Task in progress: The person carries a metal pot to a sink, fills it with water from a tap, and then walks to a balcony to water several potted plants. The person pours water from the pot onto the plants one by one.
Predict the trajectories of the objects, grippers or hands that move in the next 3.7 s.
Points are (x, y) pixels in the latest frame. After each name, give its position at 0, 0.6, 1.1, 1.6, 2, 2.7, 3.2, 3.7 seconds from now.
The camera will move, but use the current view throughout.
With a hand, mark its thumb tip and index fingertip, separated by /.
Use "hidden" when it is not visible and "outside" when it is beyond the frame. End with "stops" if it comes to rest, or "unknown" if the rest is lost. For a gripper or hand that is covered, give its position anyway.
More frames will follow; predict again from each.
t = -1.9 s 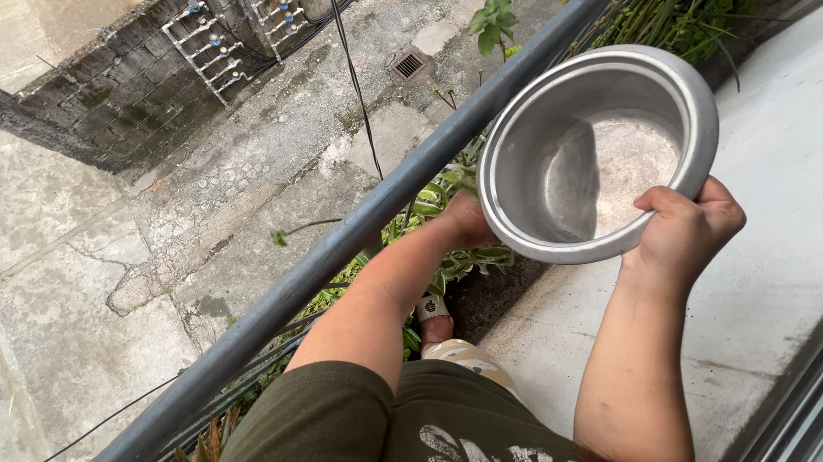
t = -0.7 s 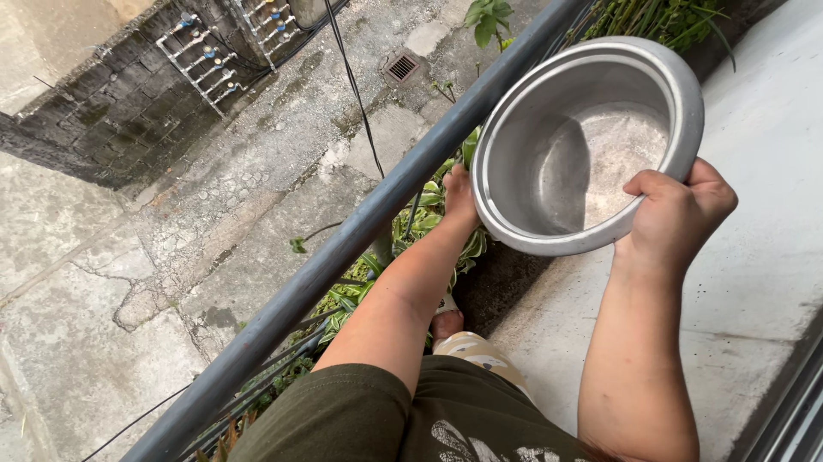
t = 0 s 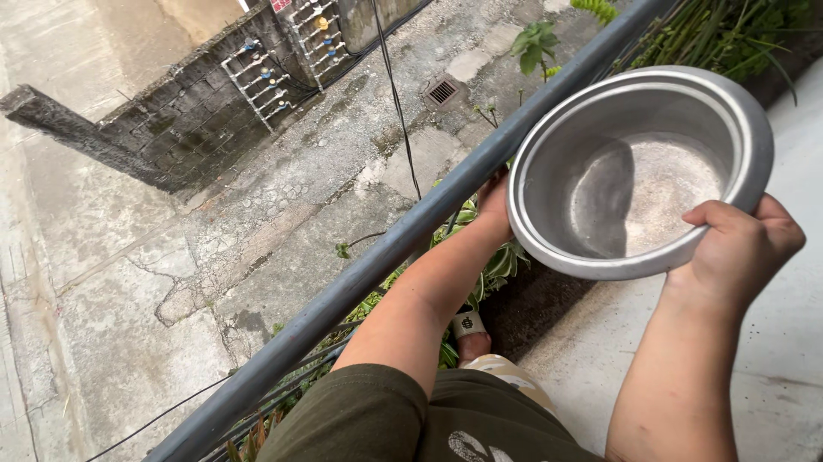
round metal pot: (639, 173) (641, 169) (642, 181) (633, 185) (633, 188) (631, 207) stops
left hand: (516, 166)/(521, 173) (532, 188)/(540, 191) (508, 195)/(517, 201) (513, 182)/(534, 177) (544, 190)/(552, 193) (542, 190)/(560, 198) (539, 192)/(558, 198) (558, 204)/(568, 186)
right hand: (696, 219)/(712, 210) (695, 231)/(699, 218) (699, 235)/(705, 223) (692, 242)/(691, 231) (694, 232)/(704, 238) (692, 227)/(729, 246) (703, 238)/(732, 236) (709, 233)/(722, 232)

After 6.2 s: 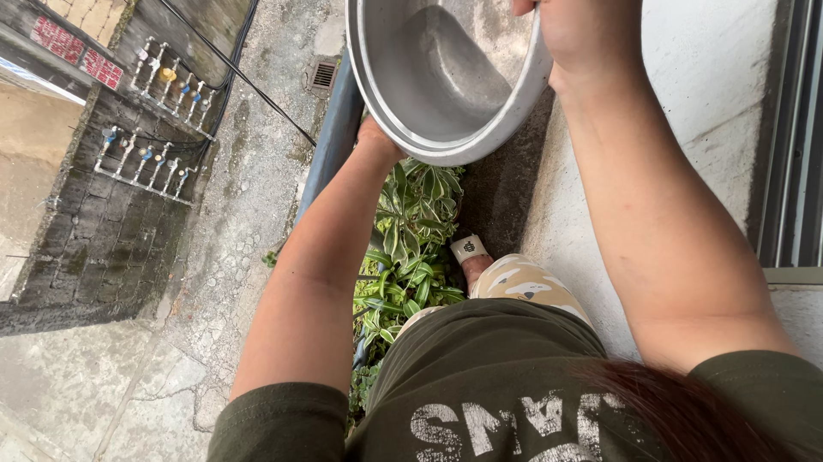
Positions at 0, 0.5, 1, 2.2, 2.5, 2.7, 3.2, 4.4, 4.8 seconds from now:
left hand: (416, 126)/(418, 97) (417, 113)/(421, 86) (446, 67)/(449, 42) outside outside outside outside outside outside

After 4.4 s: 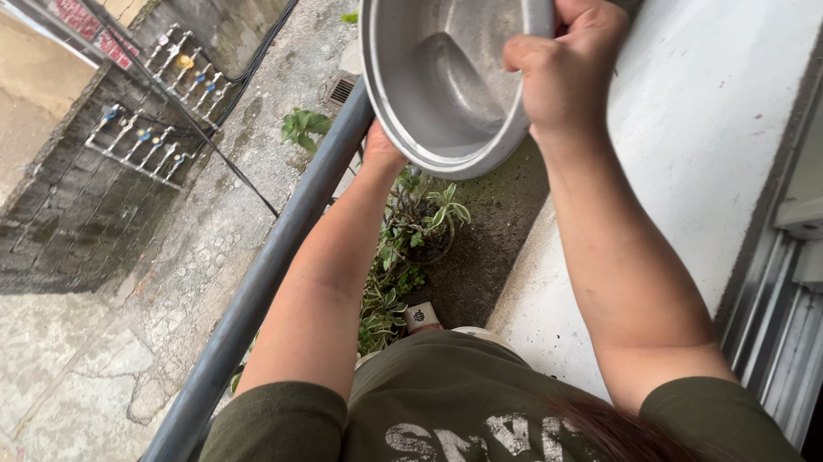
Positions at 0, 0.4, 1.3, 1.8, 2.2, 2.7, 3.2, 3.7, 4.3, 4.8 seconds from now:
round metal pot: (458, 62) (458, 66) (468, 71) (459, 77) (458, 80) (476, 82) (496, 79) (452, 96) (438, 83) (447, 43)
left hand: (409, 123)/(405, 104) (430, 133)/(428, 117) (411, 150)/(413, 131) (425, 138)/(430, 123) (427, 141)/(426, 123) (460, 132)/(466, 124) (475, 127)/(475, 109) (447, 146)/(453, 138) (418, 122)/(422, 105) (410, 101)/(413, 74)
right hand: (518, 51)/(545, 60) (521, 70)/(543, 80) (521, 75)/(546, 87) (517, 82)/(541, 95) (522, 83)/(543, 96) (537, 80)/(561, 91) (557, 75)/(589, 87) (510, 100)/(536, 113) (499, 70)/(522, 84) (505, 15)/(551, 21)

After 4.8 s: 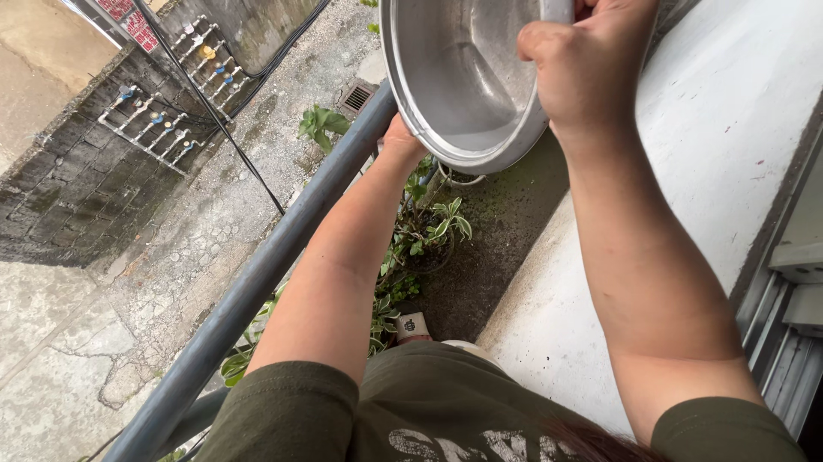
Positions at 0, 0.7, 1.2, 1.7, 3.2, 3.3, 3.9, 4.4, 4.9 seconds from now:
round metal pot: (477, 56) (504, 31) outside outside outside outside outside outside outside
left hand: (429, 111)/(435, 86) (449, 90)/(452, 84) (405, 50)/(424, 55) (360, 18)/(369, 19) (310, 71)/(318, 82) (309, 72)/(319, 82) (328, 71)/(331, 73) (333, 71)/(338, 84) (342, 94)/(347, 85)
right hand: (534, 37)/(577, 47) (570, 17)/(587, 26) outside outside outside outside outside outside outside

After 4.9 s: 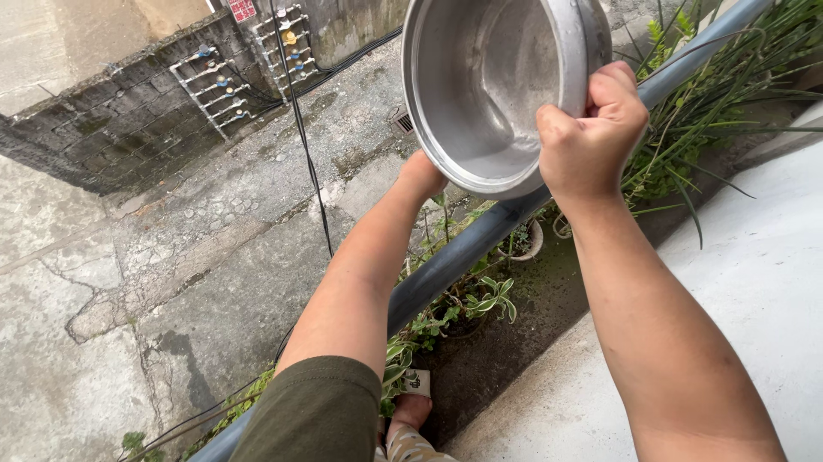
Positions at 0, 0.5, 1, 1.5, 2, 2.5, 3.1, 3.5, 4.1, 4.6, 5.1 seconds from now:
round metal pot: (503, 85) (511, 88) (500, 89) (507, 92) (520, 91) (576, 86) (713, 146) (729, 174) (727, 203) (761, 236) (709, 251)
left hand: (451, 165)/(457, 156) (423, 189)/(419, 160) (449, 178)/(450, 170) (446, 181)/(448, 162) (480, 160)/(484, 162) (513, 162)/(524, 157) (578, 195)/(590, 193) (588, 180)/(595, 180) (608, 191)/(616, 189) (630, 233)/(644, 229) (579, 245)/(589, 240)
right hand: (564, 114)/(586, 132) (564, 124)/(575, 138) (544, 130)/(557, 143) (555, 130)/(573, 147) (583, 129)/(592, 144) (674, 126)/(685, 139) outside outside (805, 276)/outside outside (793, 351)/outside

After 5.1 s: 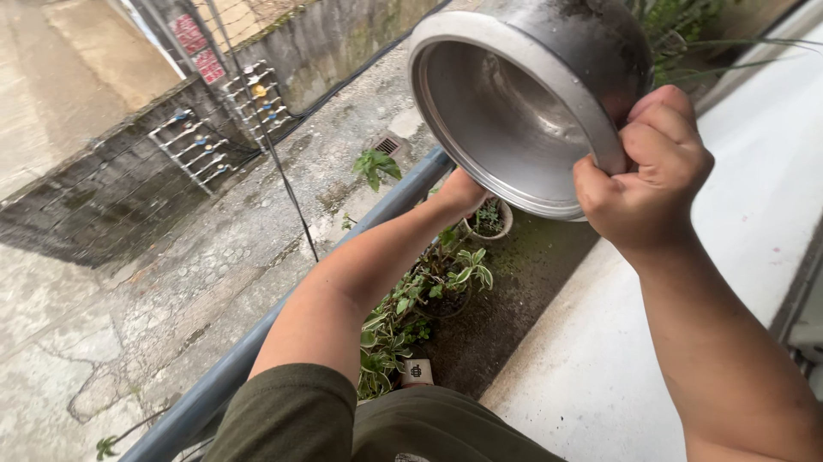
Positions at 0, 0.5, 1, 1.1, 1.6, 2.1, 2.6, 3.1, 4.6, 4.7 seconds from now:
round metal pot: (531, 100) (511, 59) (301, 167) (274, 195) outside outside outside outside hidden hidden
left hand: (502, 173)/(512, 169) (445, 188)/(459, 178) (276, 257)/(290, 259) (245, 285)/(262, 286) outside outside outside outside outside unknown
right hand: (603, 156)/(624, 173) (586, 78)/(588, 58) (386, 156)/(378, 139) (357, 178)/(349, 167) (75, 404)/(63, 388) outside outside outside outside outside

